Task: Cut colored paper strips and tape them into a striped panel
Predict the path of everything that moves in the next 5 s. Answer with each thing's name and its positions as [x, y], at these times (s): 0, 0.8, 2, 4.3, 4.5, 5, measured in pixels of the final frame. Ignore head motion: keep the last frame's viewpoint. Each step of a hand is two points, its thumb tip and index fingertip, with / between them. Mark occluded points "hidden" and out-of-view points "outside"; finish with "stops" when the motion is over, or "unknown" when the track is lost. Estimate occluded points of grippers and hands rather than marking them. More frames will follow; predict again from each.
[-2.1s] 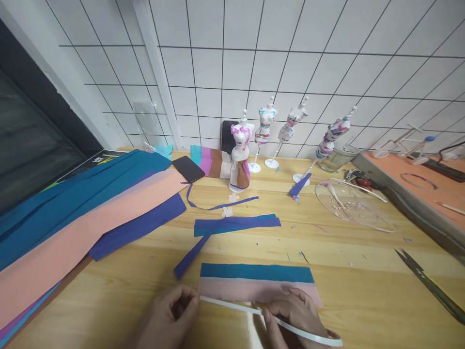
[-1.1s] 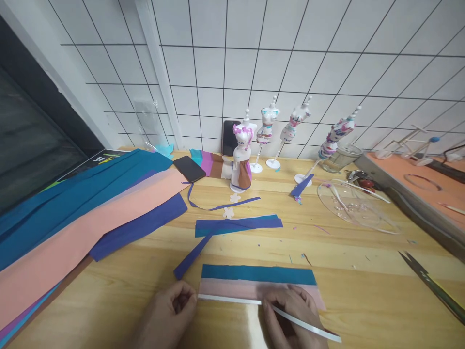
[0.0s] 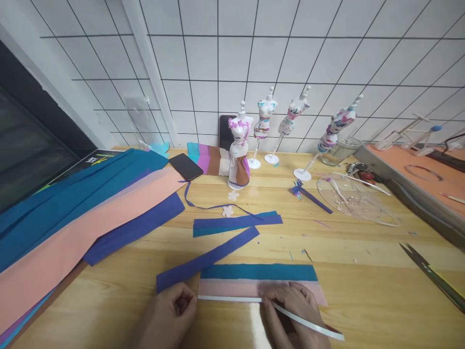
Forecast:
thin white tape roll: [308, 322] [308, 321] [307, 323] [310, 331] [309, 330] [306, 336]
left hand: [196, 299]/[194, 311] [195, 301]/[191, 310] [197, 299]/[192, 310] [196, 321]/[207, 303] [196, 322]/[208, 303] [193, 318]/[205, 302]

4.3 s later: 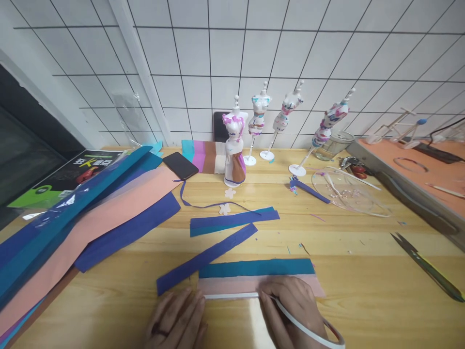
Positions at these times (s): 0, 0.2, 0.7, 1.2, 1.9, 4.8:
thin white tape roll: [310, 324] [308, 323] [306, 329] [306, 333] [332, 335] [384, 337]
left hand: [196, 322]/[206, 303] [195, 323]/[208, 303] [192, 319]/[204, 302] [239, 316]/[245, 305] [250, 309]/[256, 294] unknown
right hand: [266, 298]/[265, 297] [266, 298]/[263, 295] [267, 296]/[264, 298] [269, 296]/[265, 299] [285, 303]/[288, 301] [323, 284]/[329, 298]

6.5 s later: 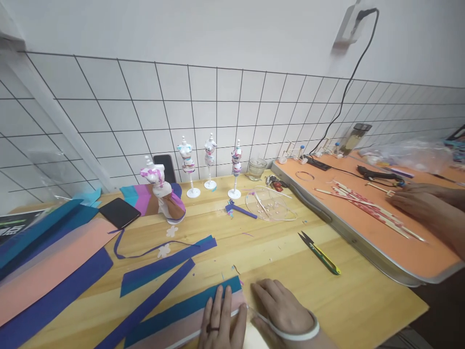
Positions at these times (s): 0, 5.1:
thin white tape roll: [289, 324] [271, 290]
right hand: [257, 312]/[250, 288] outside/[228, 327]

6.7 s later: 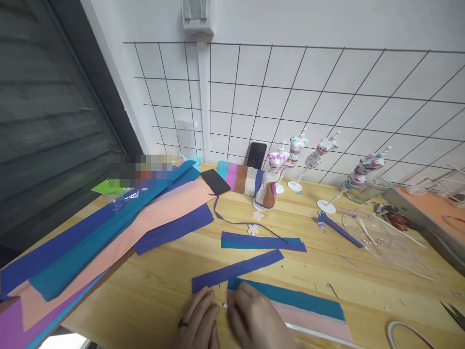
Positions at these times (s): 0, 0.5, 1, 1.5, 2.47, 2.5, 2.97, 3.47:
white tape backing strip: [291, 327] [291, 327] [291, 327] [297, 332] [299, 329] [299, 330] [296, 327] [301, 326]
left hand: [204, 320]/[217, 308] [207, 323]/[221, 308] [209, 324]/[221, 308] [218, 307]/[226, 309] [220, 305]/[225, 309] [220, 305]/[225, 309] [219, 306]/[223, 310] [211, 324]/[228, 308]
right hand: [235, 306]/[229, 315] [232, 304]/[229, 317] [235, 304]/[231, 319] [236, 304]/[234, 320] [238, 306]/[241, 324] [238, 306]/[241, 324] [242, 312]/[236, 324] [244, 313]/[243, 325]

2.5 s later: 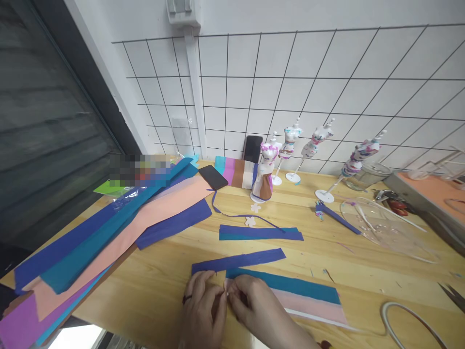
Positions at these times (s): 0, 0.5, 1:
left hand: [217, 292]/[223, 296] [217, 294]/[221, 297] [210, 310]/[226, 295]

